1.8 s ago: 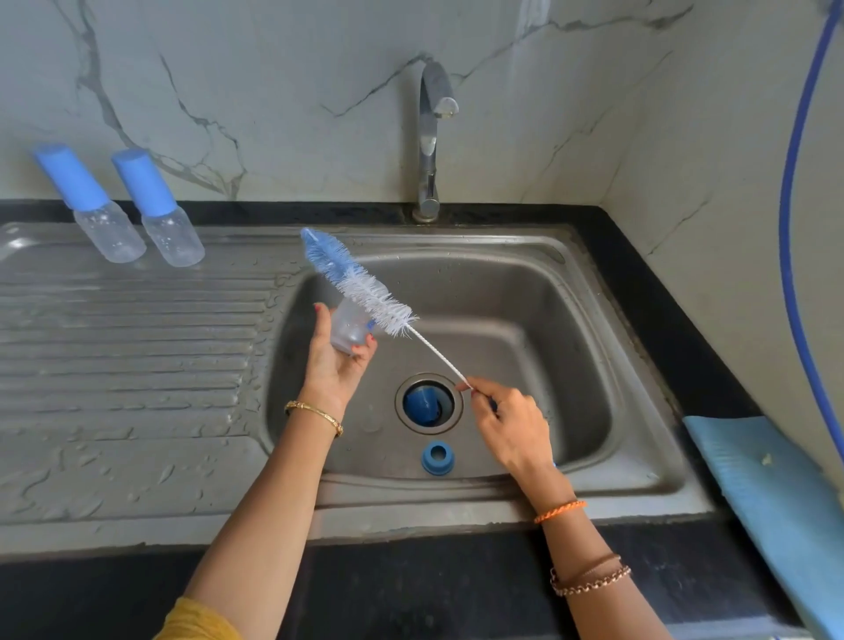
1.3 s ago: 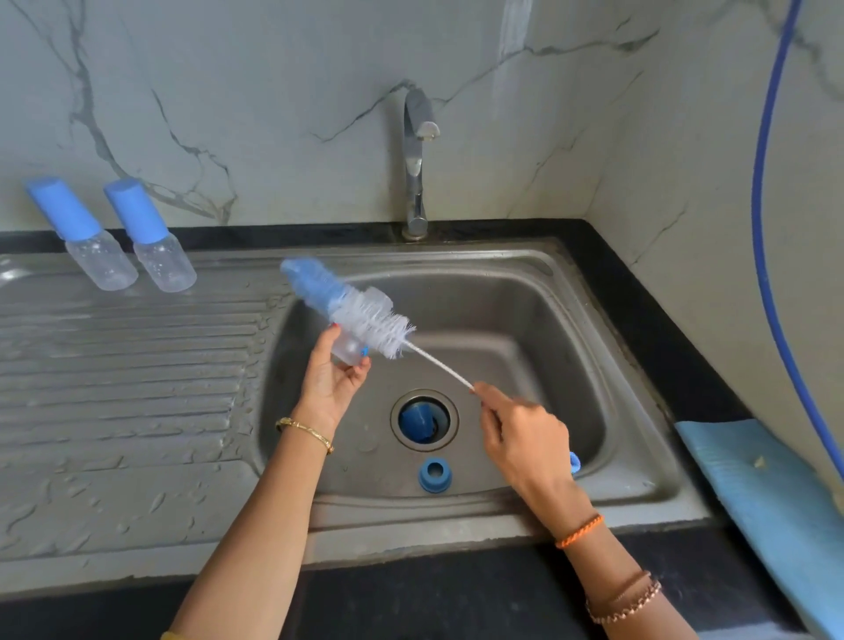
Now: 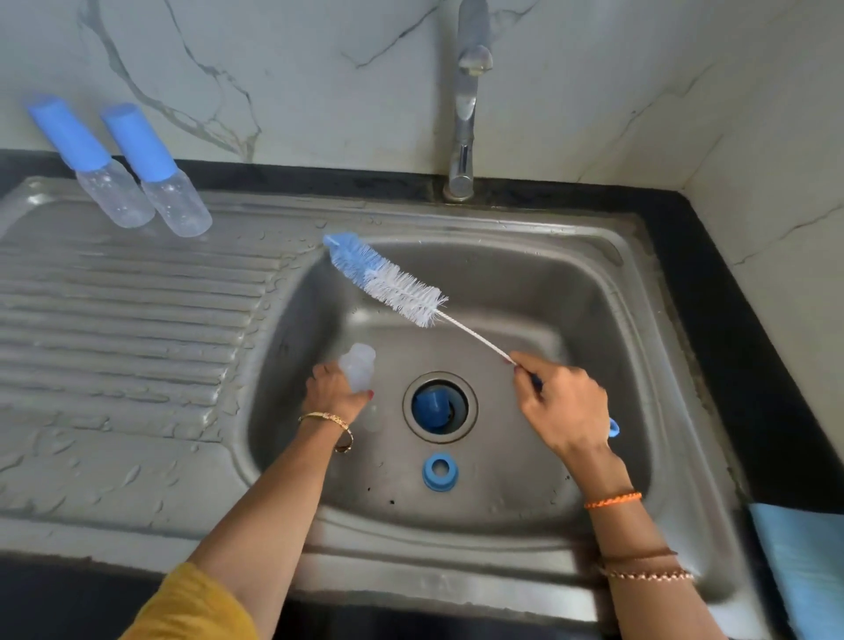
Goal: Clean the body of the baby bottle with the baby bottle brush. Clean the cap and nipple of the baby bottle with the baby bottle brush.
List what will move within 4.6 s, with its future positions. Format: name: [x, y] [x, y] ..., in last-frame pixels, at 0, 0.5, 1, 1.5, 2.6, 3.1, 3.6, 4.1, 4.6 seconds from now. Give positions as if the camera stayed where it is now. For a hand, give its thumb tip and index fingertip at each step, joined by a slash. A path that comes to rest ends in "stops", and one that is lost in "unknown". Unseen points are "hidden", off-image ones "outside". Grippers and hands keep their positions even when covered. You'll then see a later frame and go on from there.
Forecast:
blue and white bottle brush: [421, 303] [435, 321] [445, 323] [448, 324] [416, 313] [414, 331] [410, 338] [407, 338] [404, 333]
blue bottle collar ring: [440, 471] [440, 471] [440, 471] [440, 471] [303, 292] [289, 284] [291, 277] stops
left hand: [372, 391]/[333, 366] [373, 391]/[331, 358] [386, 393]/[345, 351] [431, 403]/[427, 389] [284, 283]/[294, 285] [273, 276]/[287, 266] [270, 269]/[294, 254] [264, 264]/[287, 252] [272, 266]/[291, 255]
right hand: [520, 366]/[506, 361] [532, 368]/[520, 371] [537, 368]/[523, 371] [533, 367]/[540, 392] [533, 352]/[529, 369] [530, 357]/[532, 358] [503, 386]/[510, 393] [479, 412]/[493, 408] [497, 384]/[512, 412]

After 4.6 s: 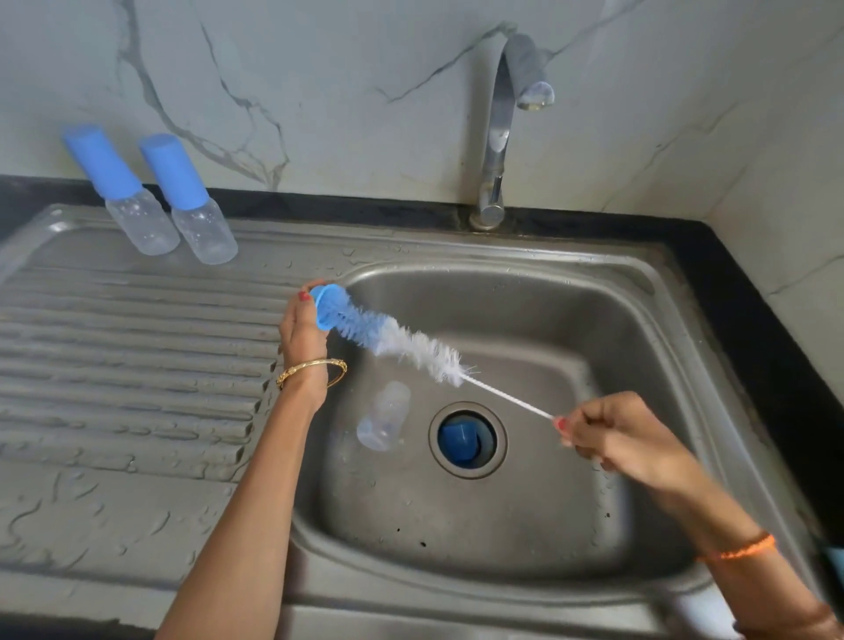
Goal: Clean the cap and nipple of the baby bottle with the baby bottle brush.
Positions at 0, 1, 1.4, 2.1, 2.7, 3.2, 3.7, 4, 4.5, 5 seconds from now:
blue and white bottle brush: [444, 366] [469, 338] [452, 361] [450, 358] [474, 368] [482, 315] [485, 345] [484, 360] [494, 353] [490, 355]
clear baby bottle body: [384, 417] [384, 417] [384, 417] [384, 417] [384, 417] [384, 417] [384, 417] [384, 417] [390, 411] [396, 404]
blue bottle collar ring: [326, 305] [335, 307] [327, 302] [322, 303] [333, 303] [385, 319] [451, 465] [440, 494] [432, 497] [432, 497]
left hand: [305, 295]/[327, 285] [316, 294]/[334, 284] [311, 291]/[324, 280] [302, 293]/[316, 282] [313, 290]/[328, 283] [400, 318]/[391, 297] [446, 490]/[462, 449] [430, 523]/[451, 478] [398, 473]/[422, 433] [407, 443]/[422, 431]
right hand: [544, 419]/[566, 450] [596, 363]/[602, 385] [544, 411]/[557, 431] [556, 400]/[575, 404] [569, 420]/[610, 462] [570, 364]/[580, 402] [576, 371]/[594, 399] [575, 383]/[599, 415] [582, 380]/[596, 410] [581, 380]/[598, 413]

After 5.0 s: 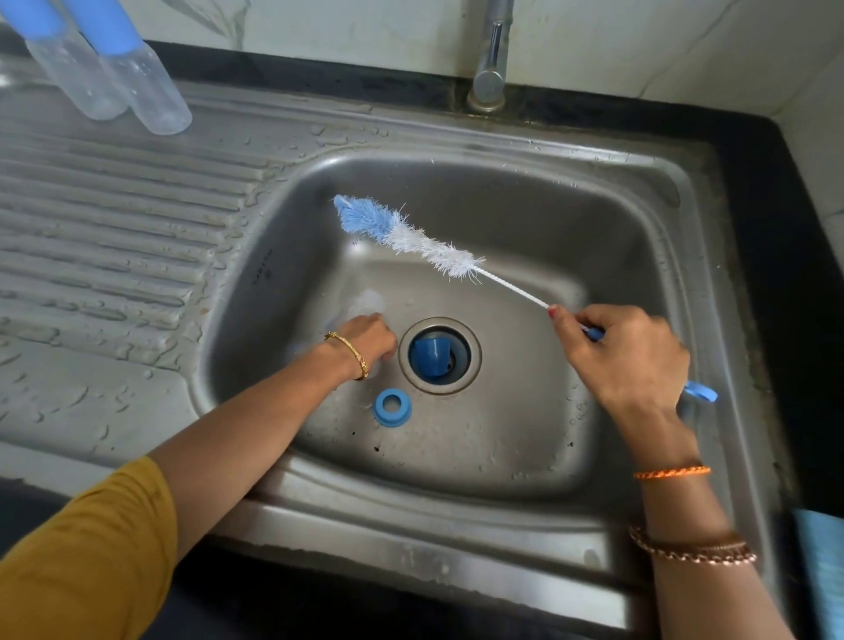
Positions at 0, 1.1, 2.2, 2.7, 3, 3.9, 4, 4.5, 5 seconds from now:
blue and white bottle brush: [456, 261] [472, 235] [437, 256] [423, 240] [419, 219] [398, 241] [388, 246] [427, 240] [407, 251]
clear baby bottle body: [361, 311] [415, 352] stops
clear bottle nipple: hidden [320, 185] [293, 176] [255, 158] [261, 168] [245, 163] [240, 160] [272, 167] [238, 146]
left hand: [372, 352]/[392, 343] [316, 185]/[312, 181] [295, 162]/[297, 147] [249, 146]/[256, 128] [256, 152]/[270, 148] [235, 147]/[246, 144] [234, 146]/[238, 139] [268, 150]/[272, 147] [238, 136]/[249, 122]
right hand: [556, 298]/[572, 338] [571, 275]/[585, 318] [527, 290]/[545, 352] [528, 313]/[539, 314] [558, 281]/[557, 297] [531, 291]/[532, 319] [503, 311]/[507, 347] [538, 293]/[543, 307] [496, 337]/[512, 359]

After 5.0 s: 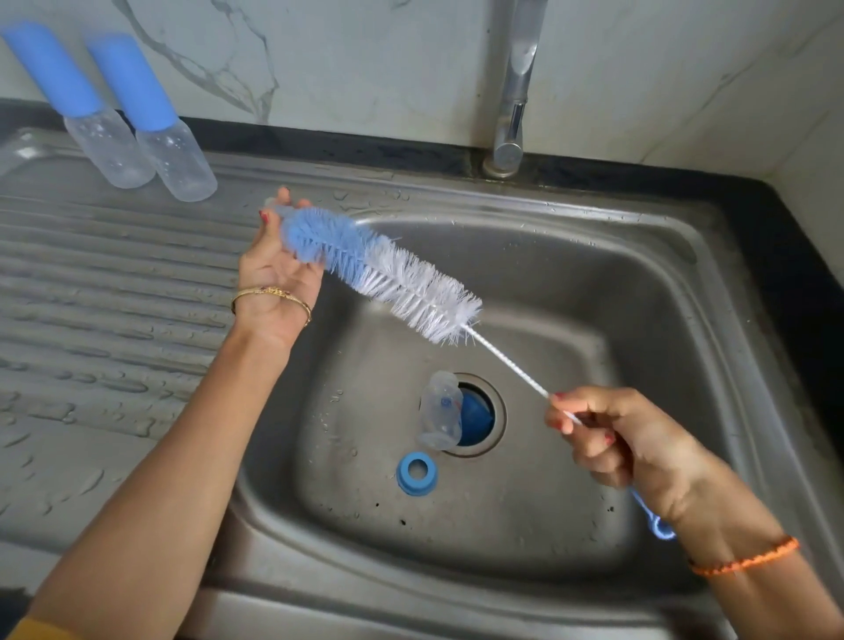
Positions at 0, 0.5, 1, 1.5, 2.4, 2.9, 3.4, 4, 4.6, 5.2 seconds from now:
blue and white bottle brush: [448, 314] [454, 289] [446, 328] [491, 273] [485, 323] [495, 306] [510, 295] [504, 276] [492, 282] [459, 318]
clear baby bottle body: [440, 412] [440, 412] [440, 412] [440, 412] [440, 412] [446, 423] [457, 417] [471, 410] stops
clear bottle nipple: [280, 215] [278, 216] [289, 233] [264, 242] hidden hidden [378, 402] stops
blue bottle cap: [472, 416] [472, 416] [472, 416] [472, 416] [472, 416] [472, 416] [478, 420] [407, 309] [331, 246] [307, 268]
left hand: [275, 205]/[292, 193] [275, 210]/[292, 198] [272, 219]/[280, 214] [255, 223]/[248, 243] [384, 391]/[391, 387] [472, 386]/[470, 368] [481, 394]/[484, 392] [419, 292]/[408, 297] [321, 245]/[316, 234] [289, 229]/[295, 231]
right hand: [545, 400]/[569, 425] [572, 351]/[562, 381] [536, 386]/[549, 424] [605, 342]/[597, 368] [572, 355]/[574, 375] [593, 359]/[586, 379] [603, 348]/[590, 360] [595, 344]/[582, 347] [603, 355]/[583, 365] [574, 373]/[579, 399]

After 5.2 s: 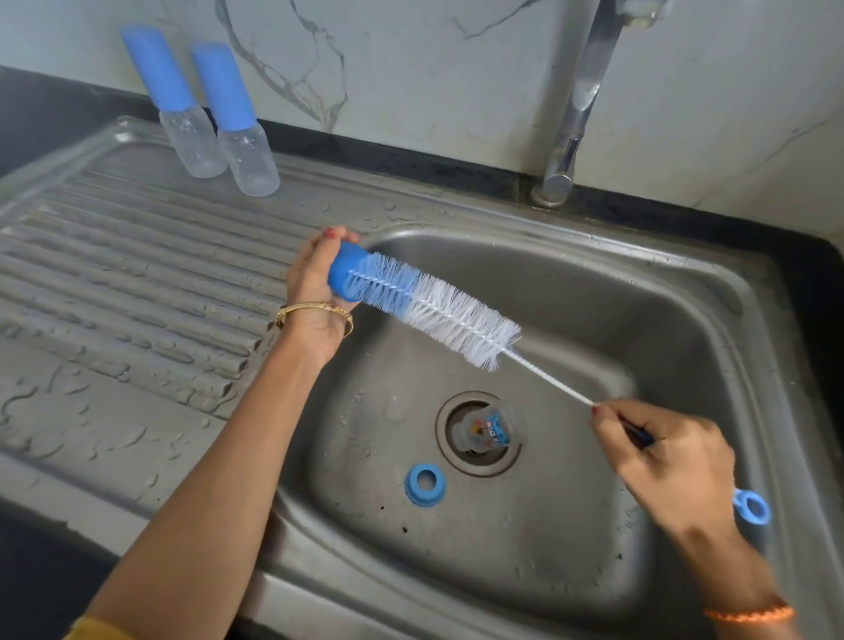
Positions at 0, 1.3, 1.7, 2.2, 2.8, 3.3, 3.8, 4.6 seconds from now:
blue and white bottle brush: [488, 338] [466, 336] [471, 343] [465, 345] [466, 340] [442, 349] [461, 334] [507, 324]
blue bottle cap: [351, 271] [348, 267] [350, 268] [348, 267] [342, 269] [333, 262] [331, 264] [314, 257]
left hand: [340, 232]/[345, 235] [335, 235]/[329, 231] [340, 235]/[338, 239] [340, 239]/[333, 237] [333, 234]/[332, 239] [320, 228]/[319, 234] [307, 229]/[319, 236] [297, 226]/[293, 243]
right hand: [597, 408]/[599, 435] [589, 409]/[610, 438] [593, 407]/[595, 458] [585, 410]/[600, 469] [579, 404]/[579, 450] [559, 429]/[569, 490] [572, 406]/[577, 449] [607, 387]/[633, 452]

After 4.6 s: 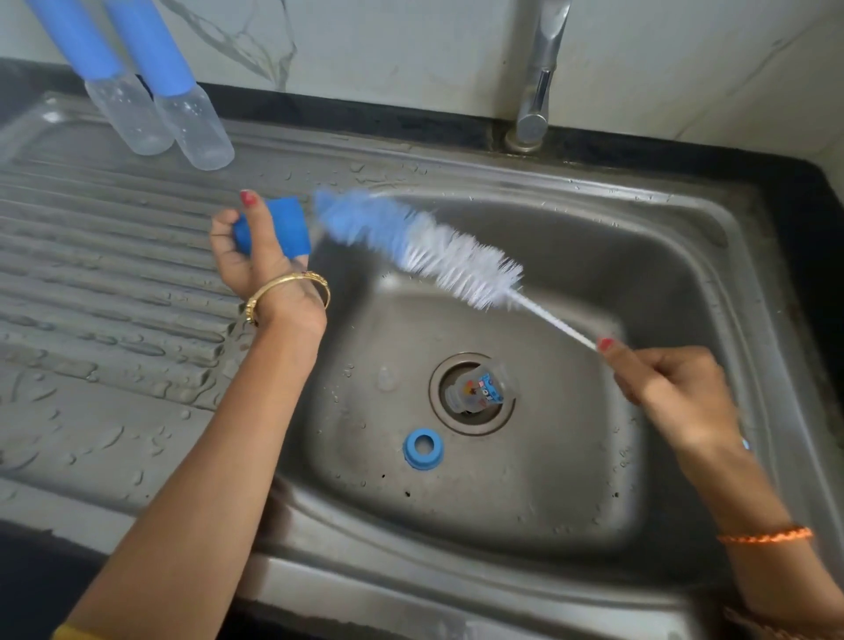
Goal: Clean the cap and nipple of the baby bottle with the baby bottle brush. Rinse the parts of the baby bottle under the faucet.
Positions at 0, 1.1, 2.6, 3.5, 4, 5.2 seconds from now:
blue and white bottle brush: [491, 281] [758, 206] [834, 247] stops
clear baby bottle body: [481, 389] [481, 389] [481, 389] [504, 354] [553, 256] [545, 259]
blue bottle cap: [277, 228] [441, 354] [446, 389] [440, 378] [436, 373] [436, 373]
left hand: [255, 196]/[253, 215] [464, 370]/[445, 327] [463, 373]/[449, 343] [433, 360]/[448, 331] [460, 289]/[457, 273] [548, 97]/[528, 134]
right hand: [595, 334]/[624, 396] outside [669, 338]/[690, 295] [513, 366]/[512, 319] [527, 271]/[559, 259] [517, 280]/[553, 261]

